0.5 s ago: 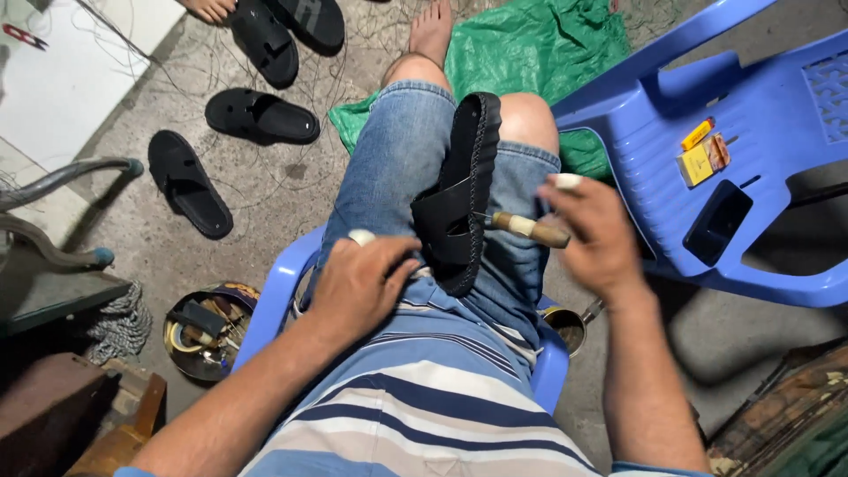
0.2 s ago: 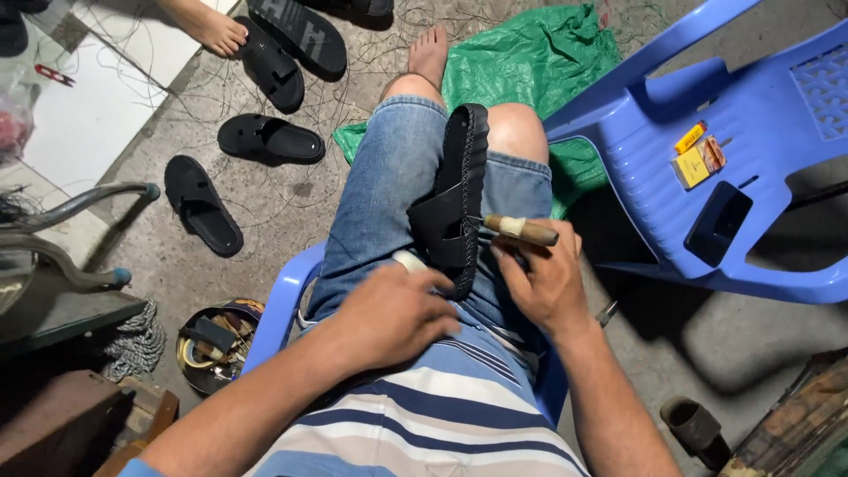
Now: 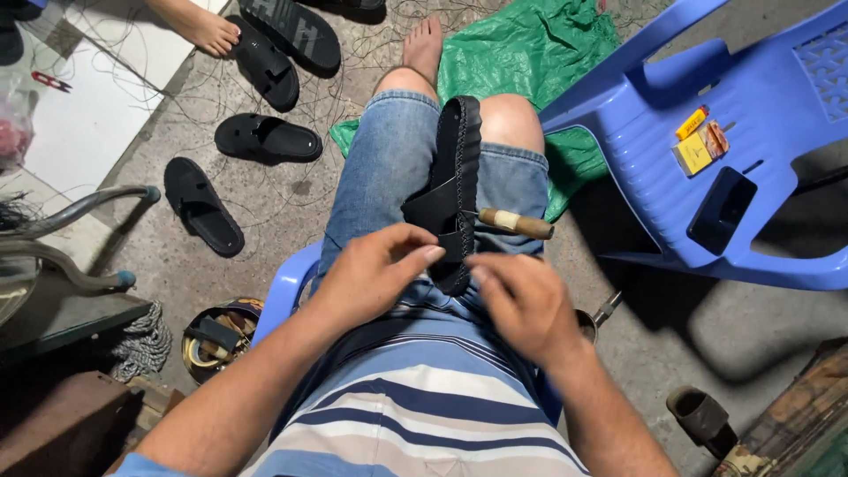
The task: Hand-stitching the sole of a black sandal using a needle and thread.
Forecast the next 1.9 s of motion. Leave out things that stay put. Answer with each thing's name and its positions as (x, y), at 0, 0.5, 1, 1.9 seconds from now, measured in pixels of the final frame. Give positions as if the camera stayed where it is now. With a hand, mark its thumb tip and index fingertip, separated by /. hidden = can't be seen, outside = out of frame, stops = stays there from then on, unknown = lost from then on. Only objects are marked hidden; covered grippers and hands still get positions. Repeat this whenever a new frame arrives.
wooden-handled stitching awl: (511, 223) hidden hidden (481, 208)
thin black stitching thread: (453, 261) (438, 245) (450, 216) hidden
left hand: (435, 253)/(438, 247) (419, 269)/(421, 266) (430, 216)/(432, 206) (442, 226)/(429, 212)
right hand: (474, 275)/(466, 264) (468, 244)/(469, 217) (482, 220)/(475, 205) (475, 218)/(470, 207)

